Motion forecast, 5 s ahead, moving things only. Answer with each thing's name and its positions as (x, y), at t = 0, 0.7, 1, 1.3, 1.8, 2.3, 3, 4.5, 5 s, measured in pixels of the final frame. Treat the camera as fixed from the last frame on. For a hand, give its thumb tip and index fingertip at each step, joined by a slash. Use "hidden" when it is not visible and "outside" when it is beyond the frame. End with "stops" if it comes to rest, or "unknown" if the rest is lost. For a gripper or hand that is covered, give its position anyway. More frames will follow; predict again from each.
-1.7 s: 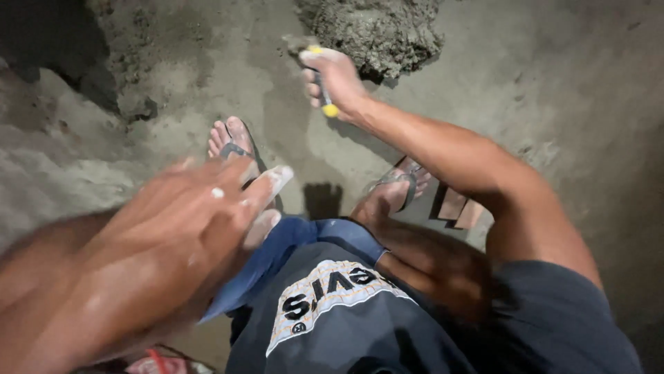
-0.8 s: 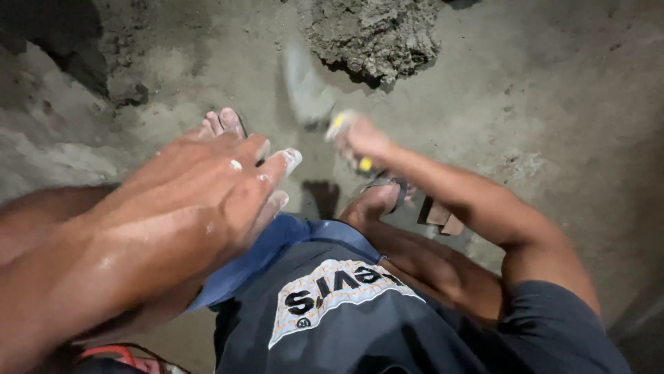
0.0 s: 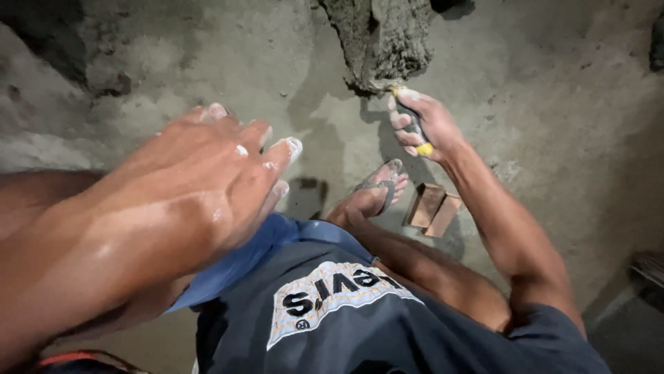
trowel with yellow and grey handle: (392, 87) (444, 124) (423, 106) (428, 64) (475, 42) (431, 44) (425, 60) (448, 85) hidden
left hand: (280, 166)/(267, 170) (277, 170)/(275, 146) (275, 171)/(259, 173) (288, 181)/(282, 157) (301, 147)/(289, 145) (288, 175)/(268, 164) (273, 175)/(265, 179) (288, 179)/(287, 158) (365, 118)/(377, 106)
right hand: (397, 95)/(394, 106) (456, 154)/(454, 136) (438, 125)/(430, 120) (422, 96)/(428, 97) (468, 80)/(462, 56) (440, 87)/(455, 70) (424, 90)/(432, 95) (460, 95)/(450, 110) unknown

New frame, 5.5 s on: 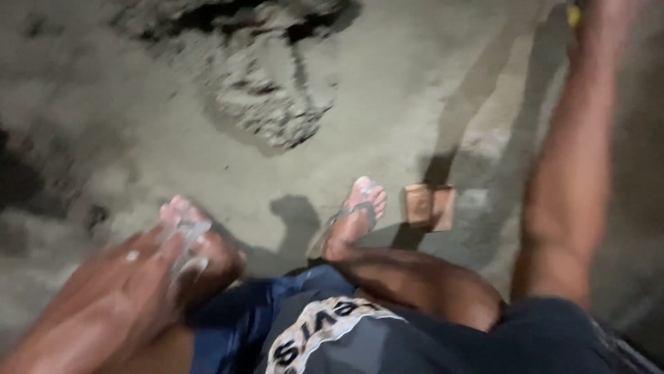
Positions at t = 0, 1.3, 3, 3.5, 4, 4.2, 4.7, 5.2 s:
trowel with yellow and grey handle: hidden (323, 117) (393, 122) (401, 87) (408, 49) (411, 34) (261, 125) (289, 126)
left hand: (204, 270)/(215, 269) (135, 344)/(148, 304) (191, 323)/(196, 263) (153, 284)/(186, 238) (201, 267)/(201, 237) (202, 282)/(193, 257) (154, 317)/(168, 303) (143, 335)/(148, 322)

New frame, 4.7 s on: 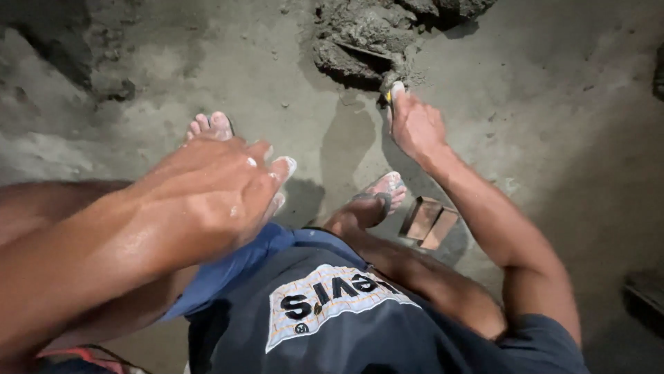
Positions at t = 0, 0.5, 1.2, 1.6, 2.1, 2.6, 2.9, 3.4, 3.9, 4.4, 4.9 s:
trowel with yellow and grey handle: (388, 69) (409, 81) (454, 117) (398, 105) (446, 55) (398, 66) (451, 38) (417, 42) (535, 53) (467, 64) (414, 75)
left hand: (278, 185)/(267, 186) (252, 201)/(243, 196) (250, 205)/(251, 174) (266, 205)/(243, 204) (264, 207)/(259, 184) (267, 203)/(259, 193) (263, 205)/(255, 186) (278, 202)/(258, 198) (267, 200)/(256, 190) (278, 185)/(251, 179) (267, 213)/(265, 189)
right hand: (395, 97)/(400, 123) (414, 122)/(423, 112) (440, 150)/(449, 151) (395, 136)/(401, 138) (438, 102)/(448, 88) (416, 85)/(419, 107) (453, 76)/(456, 72) (426, 86)/(435, 80) (523, 74)/(534, 57) (475, 116)/(486, 105) (427, 105)/(434, 105)

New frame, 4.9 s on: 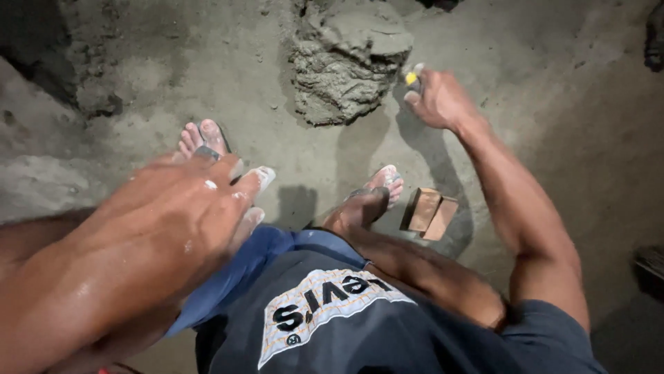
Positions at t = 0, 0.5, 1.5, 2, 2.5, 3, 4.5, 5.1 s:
trowel with yellow and grey handle: (396, 62) (436, 56) (388, 69) (477, 61) (459, 24) (533, 48) (468, 72) (402, 82)
left hand: (252, 215)/(248, 191) (242, 204)/(259, 160) (215, 242)/(258, 168) (239, 217)/(266, 163) (247, 206)/(253, 186) (225, 223)/(257, 161) (249, 197)/(258, 162) (250, 201)/(243, 185)
right hand: (411, 92)/(419, 91) (440, 102)/(450, 104) (394, 102)/(408, 110) (482, 93)/(486, 71) (456, 35)/(472, 26) (521, 75)/(532, 85) (474, 102)/(478, 113) (417, 120)/(431, 114)

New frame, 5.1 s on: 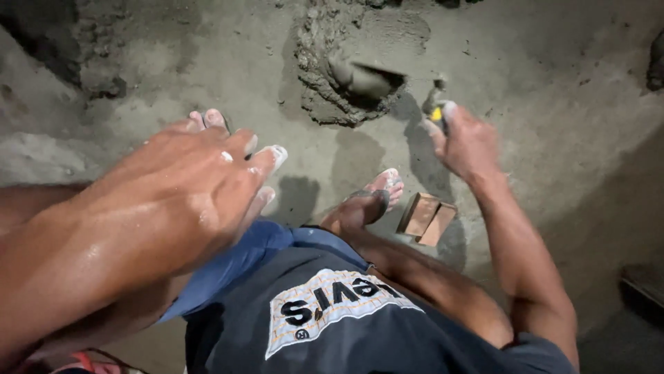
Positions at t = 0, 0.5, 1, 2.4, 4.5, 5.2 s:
trowel with yellow and grey handle: (415, 85) (425, 63) (437, 37) hidden (461, 91) (381, 119)
left hand: (263, 193)/(255, 176) (274, 189)/(256, 187) (272, 200)/(270, 169) (262, 200)/(260, 177) (254, 161)/(249, 159) (284, 214)/(273, 203)
right hand: (427, 125)/(441, 119) (428, 14)/(445, 9) (444, 87)/(450, 72) (523, 20)/(542, 9) (472, 136)/(481, 132) (386, 133)/(392, 148)

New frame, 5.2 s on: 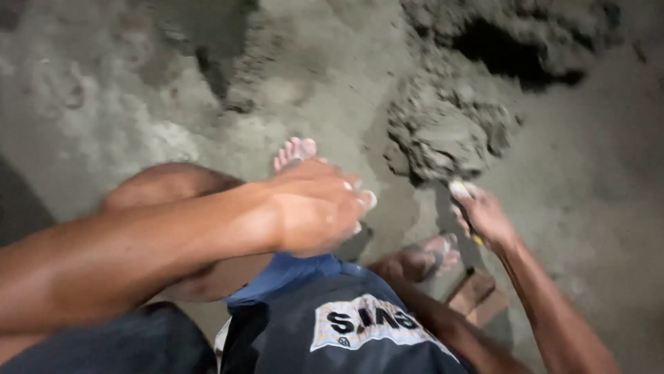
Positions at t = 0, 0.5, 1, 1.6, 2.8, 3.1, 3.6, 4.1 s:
trowel with yellow and grey handle: (452, 175) (488, 153) (504, 154) (502, 158) (561, 124) (576, 115) (534, 115) (539, 136)
left hand: (354, 224)/(347, 214) (362, 216)/(366, 195) (363, 215)/(367, 193) (376, 215)/(376, 194) (359, 226)/(353, 211) (367, 223)/(364, 207) (359, 225)/(349, 215) (360, 217)/(351, 206)
right hand: (454, 188)/(457, 203) (480, 193)/(495, 191) (510, 179)/(508, 188) (501, 182)/(505, 190) (600, 115)/(613, 121) (564, 132)/(587, 136) (548, 145)/(548, 142) (547, 187)/(556, 189)

